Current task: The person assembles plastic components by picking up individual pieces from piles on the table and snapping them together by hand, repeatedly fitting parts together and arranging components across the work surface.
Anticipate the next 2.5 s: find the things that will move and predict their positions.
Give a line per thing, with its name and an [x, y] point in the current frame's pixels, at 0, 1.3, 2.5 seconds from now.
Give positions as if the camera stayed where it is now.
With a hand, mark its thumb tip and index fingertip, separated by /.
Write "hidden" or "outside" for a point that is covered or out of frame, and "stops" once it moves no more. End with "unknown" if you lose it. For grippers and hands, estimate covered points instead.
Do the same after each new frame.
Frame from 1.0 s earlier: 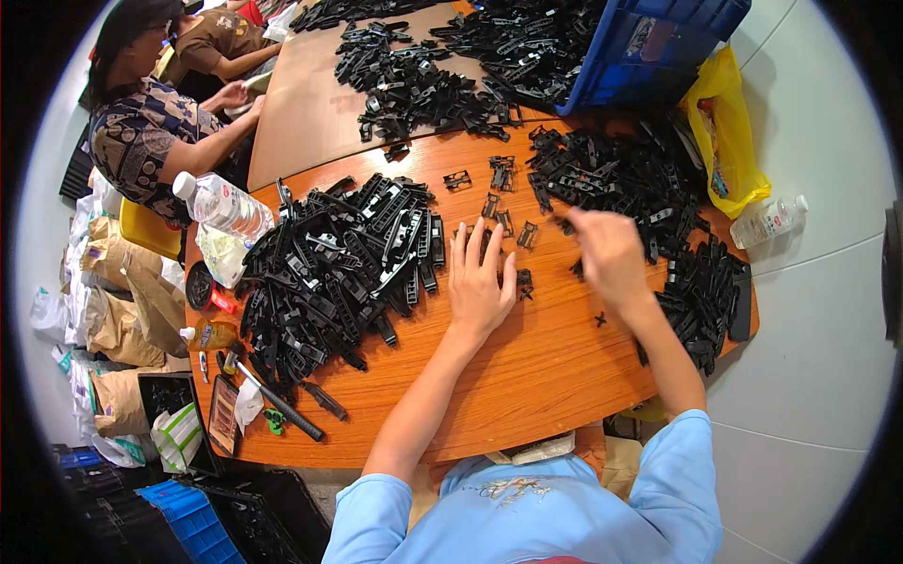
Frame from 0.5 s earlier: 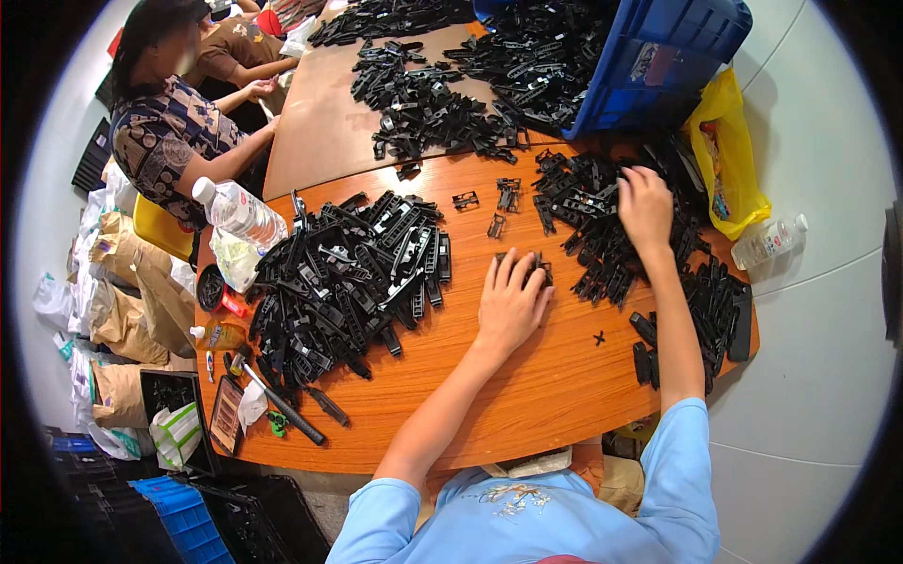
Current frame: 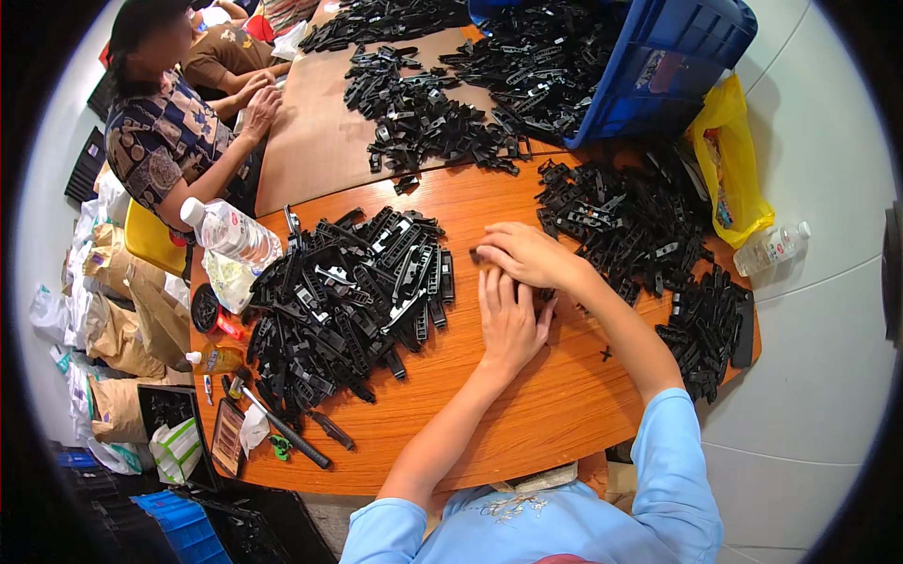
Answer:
bunch of small metal clips: [531, 292] [542, 275] [542, 275]
left hand: [548, 300]/[529, 274] [535, 258]/[513, 234] [413, 238]/[404, 224]
right hand: [487, 251]/[484, 240] [563, 328]/[563, 315] [498, 340]/[511, 295]

